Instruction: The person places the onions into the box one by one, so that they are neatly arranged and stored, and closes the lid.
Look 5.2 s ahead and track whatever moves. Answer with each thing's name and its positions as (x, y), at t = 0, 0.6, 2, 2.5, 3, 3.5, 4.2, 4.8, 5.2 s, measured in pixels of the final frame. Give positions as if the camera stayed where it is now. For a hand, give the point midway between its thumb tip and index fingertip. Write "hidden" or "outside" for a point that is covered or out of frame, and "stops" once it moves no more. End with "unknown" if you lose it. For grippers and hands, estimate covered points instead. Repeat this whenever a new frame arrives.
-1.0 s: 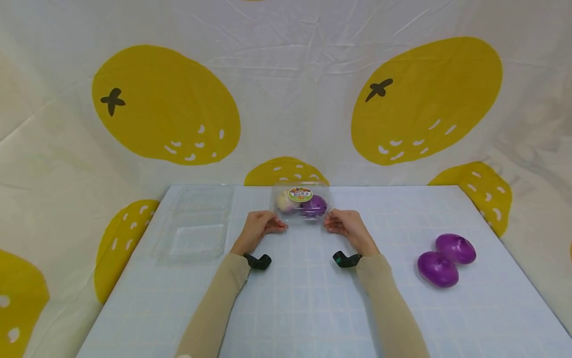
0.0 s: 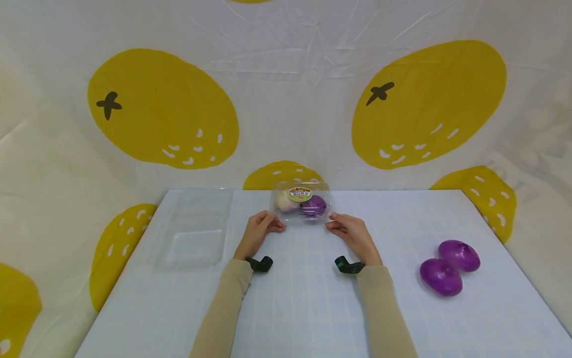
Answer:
plain clear clamshell box: (194, 230) (194, 230) (194, 230) (194, 230) (194, 230) (194, 230) (199, 242) (206, 256) (215, 265)
left hand: (275, 219) (275, 216) (237, 206) (171, 227) (137, 242) (145, 247) (153, 266) (158, 283) (164, 293)
right hand: (331, 218) (331, 216) (315, 202) (251, 231) (220, 257) (214, 261) (223, 278) (236, 293) (249, 301)

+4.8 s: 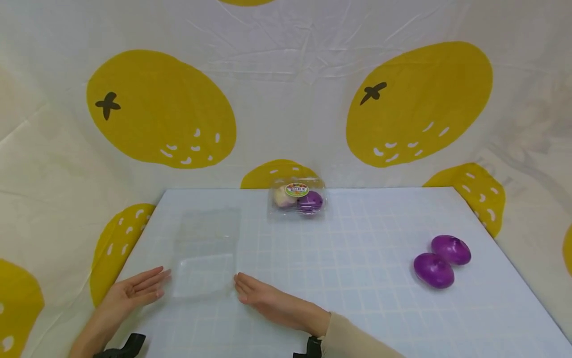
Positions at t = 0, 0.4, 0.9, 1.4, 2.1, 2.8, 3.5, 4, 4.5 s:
plain clear clamshell box: (206, 254) (214, 262) (228, 270) (245, 275) (268, 272) (285, 271) (297, 271) stops
left hand: (158, 280) (165, 290) (179, 298) (197, 304) (223, 301) (244, 298) (255, 295) (254, 292) (260, 292)
right hand: (236, 288) (248, 295) (270, 301) (296, 308) (324, 299) (344, 295) (350, 296) (350, 289) (338, 298)

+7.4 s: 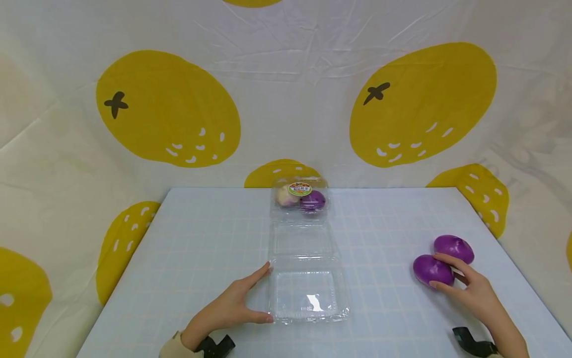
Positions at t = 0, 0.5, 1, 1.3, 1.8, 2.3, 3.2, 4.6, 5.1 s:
purple onion: (433, 271) (433, 271) (428, 267) (423, 263) (411, 256) (393, 254) (349, 254) (292, 286) (290, 284)
right hand: (434, 269) (432, 273) (428, 268) (424, 265) (412, 257) (395, 255) (349, 257) (290, 292) (288, 290)

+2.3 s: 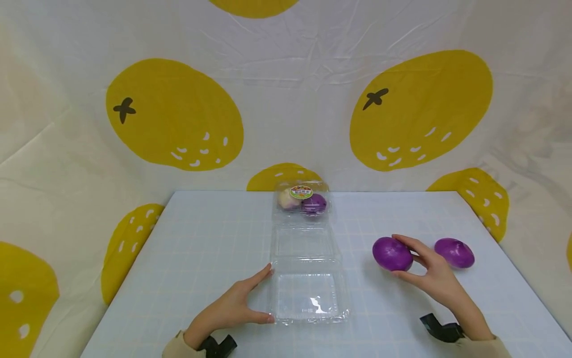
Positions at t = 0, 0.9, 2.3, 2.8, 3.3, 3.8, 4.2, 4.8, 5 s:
purple onion: (392, 255) (348, 255) (293, 286) stops
right hand: (395, 256) (349, 258) (291, 292) (289, 291) (302, 281) (367, 244) (422, 232) (467, 235) (468, 242)

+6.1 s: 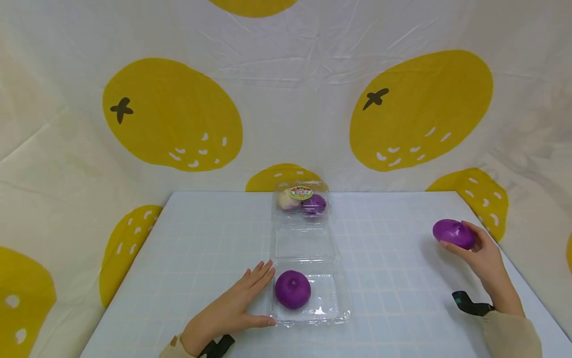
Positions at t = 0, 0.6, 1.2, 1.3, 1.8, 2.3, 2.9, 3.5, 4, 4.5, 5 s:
purple onion: (454, 235) (427, 229) (390, 247) (385, 252) (360, 271) (339, 290) (327, 298) stops
right hand: (457, 231) (428, 226) (387, 246) (381, 251) (353, 274) (332, 293) (320, 300) (319, 300) (329, 280) (344, 254) (341, 261)

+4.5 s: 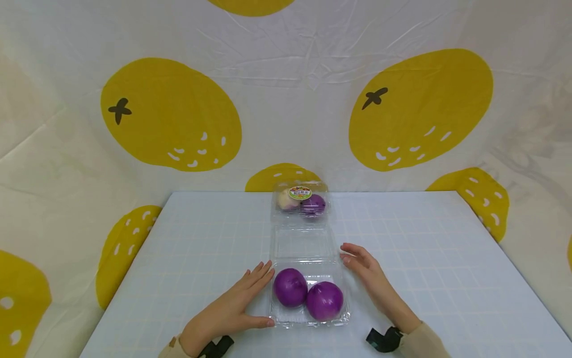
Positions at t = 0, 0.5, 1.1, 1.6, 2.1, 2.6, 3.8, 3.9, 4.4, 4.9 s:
plain clear clamshell box: (307, 272) (307, 272) (306, 271) (305, 272) (305, 273) (305, 272) (304, 258) (305, 258) (307, 260) (308, 264)
right hand: (344, 255) (340, 262) (338, 262) (338, 262) (338, 263) (339, 264) (336, 237) (336, 235) (341, 217) (350, 221)

